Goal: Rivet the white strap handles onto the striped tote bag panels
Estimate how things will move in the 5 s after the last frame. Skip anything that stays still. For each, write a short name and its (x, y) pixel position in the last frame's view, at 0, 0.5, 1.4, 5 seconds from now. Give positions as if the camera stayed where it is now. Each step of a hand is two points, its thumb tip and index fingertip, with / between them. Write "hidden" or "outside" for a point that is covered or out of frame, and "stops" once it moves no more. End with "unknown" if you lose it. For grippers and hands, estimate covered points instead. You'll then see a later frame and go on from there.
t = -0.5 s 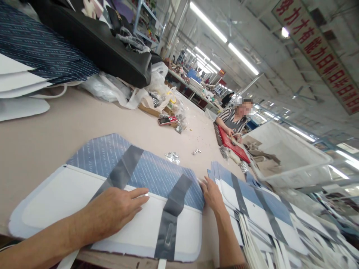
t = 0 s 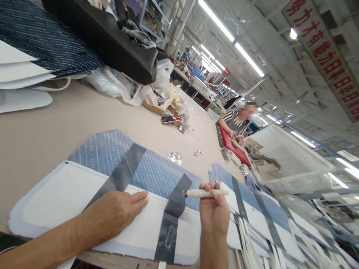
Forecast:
white and navy striped bag panel: (115, 196) (114, 197) (110, 200) (252, 213)
cream-handled setting tool: (206, 194) (170, 197) (164, 191) hidden
left hand: (128, 204)/(146, 205) (131, 208)/(147, 203) (132, 207)/(146, 202) (146, 203)/(155, 177)
right hand: (214, 189)/(217, 187) (198, 181)/(192, 184) (188, 179)/(178, 181) (229, 217)/(222, 221)

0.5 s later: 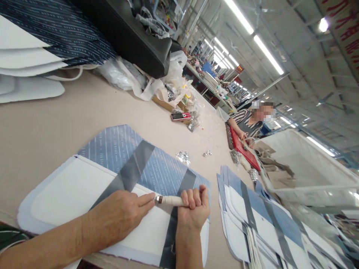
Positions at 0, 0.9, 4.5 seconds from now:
white and navy striped bag panel: (121, 196) (117, 198) (261, 223)
left hand: (137, 208)/(154, 203) (138, 208)/(153, 203) (154, 207)/(164, 180)
right hand: (208, 186)/(202, 189) (200, 186)/(190, 187) (241, 229)/(232, 232)

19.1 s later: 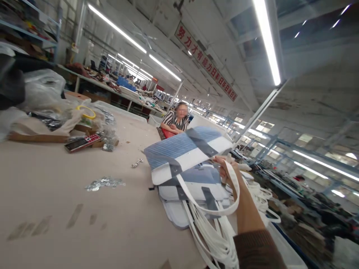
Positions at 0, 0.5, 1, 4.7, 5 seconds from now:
white and navy striped bag panel: (188, 153) (191, 180) (196, 182) stops
right hand: (215, 157)/(213, 160) (207, 195)/(207, 191) (165, 202)/(163, 197) unknown

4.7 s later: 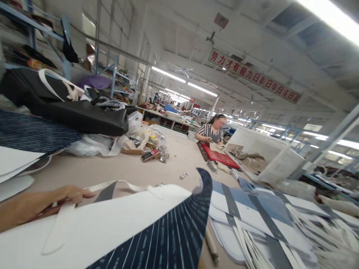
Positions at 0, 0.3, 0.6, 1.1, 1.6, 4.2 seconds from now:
white and navy striped bag panel: hidden (119, 258) (112, 254) outside (118, 256) hidden
small silver fastener: hidden hidden hidden (147, 246) (141, 255) hidden

